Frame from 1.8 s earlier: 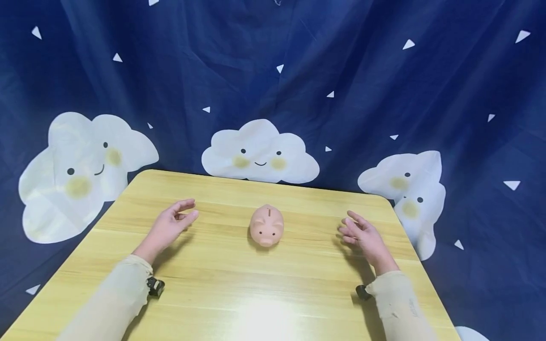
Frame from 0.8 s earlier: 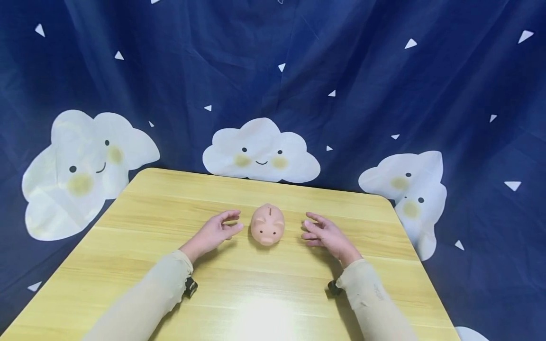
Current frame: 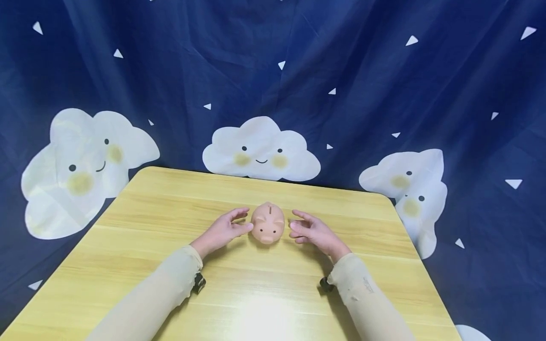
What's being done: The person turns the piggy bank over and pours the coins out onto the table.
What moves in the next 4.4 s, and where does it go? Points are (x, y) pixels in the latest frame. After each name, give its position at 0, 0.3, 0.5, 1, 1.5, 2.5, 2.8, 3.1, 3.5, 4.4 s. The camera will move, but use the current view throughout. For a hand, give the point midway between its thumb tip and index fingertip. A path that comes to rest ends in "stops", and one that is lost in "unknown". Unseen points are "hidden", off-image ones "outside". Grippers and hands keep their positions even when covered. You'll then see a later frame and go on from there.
right hand: (291, 219) (286, 220) (283, 220) (279, 221) (279, 221) (276, 219) stops

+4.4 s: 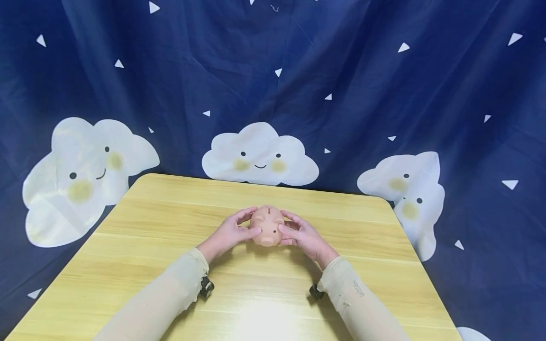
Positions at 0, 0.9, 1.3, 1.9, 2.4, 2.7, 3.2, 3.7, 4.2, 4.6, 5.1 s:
left hand: (257, 219) (259, 225) (261, 227) (263, 229) (262, 229) (263, 229) (262, 227) (260, 225) (258, 222) stops

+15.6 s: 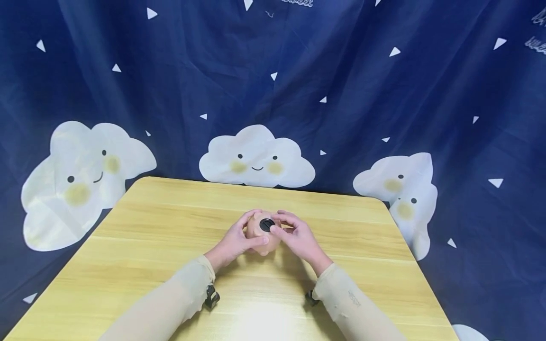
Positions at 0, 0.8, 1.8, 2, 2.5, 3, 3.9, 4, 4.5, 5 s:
black round plug: (267, 224) (269, 228) (271, 234) (271, 235) (270, 235) (269, 234) (271, 232) (271, 233) (269, 239) (272, 239)
left hand: (263, 226) (266, 229) (269, 233) stops
right hand: (270, 224) (268, 229) (270, 236) (271, 236) (270, 237) (271, 236) (274, 238) (274, 238) (271, 239) (274, 243)

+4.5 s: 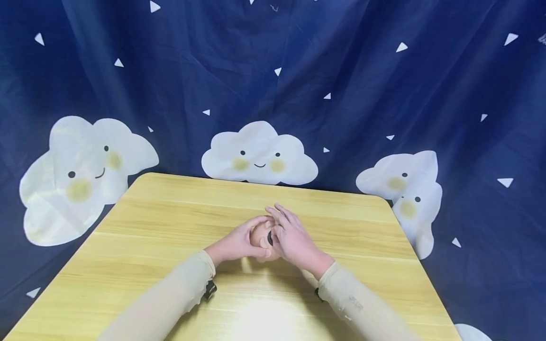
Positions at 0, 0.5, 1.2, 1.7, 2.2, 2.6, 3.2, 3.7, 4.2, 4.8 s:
pink piggy bank: (266, 239) (269, 239) (267, 253) (268, 246) (268, 246) (269, 245) (266, 242) (266, 243) (265, 241) (262, 230)
black round plug: (272, 238) (275, 237) (273, 250) (273, 242) (273, 241) (299, 217) (342, 223) (339, 228) (338, 227) hidden
left hand: (270, 235) (271, 235) (272, 246) (268, 236) (269, 236) (269, 238) (265, 236) (266, 237) (265, 236) (260, 224)
right hand: (274, 237) (276, 241) (276, 248) (272, 240) (278, 241) (301, 219) (346, 227) (348, 229) (341, 224) (305, 212)

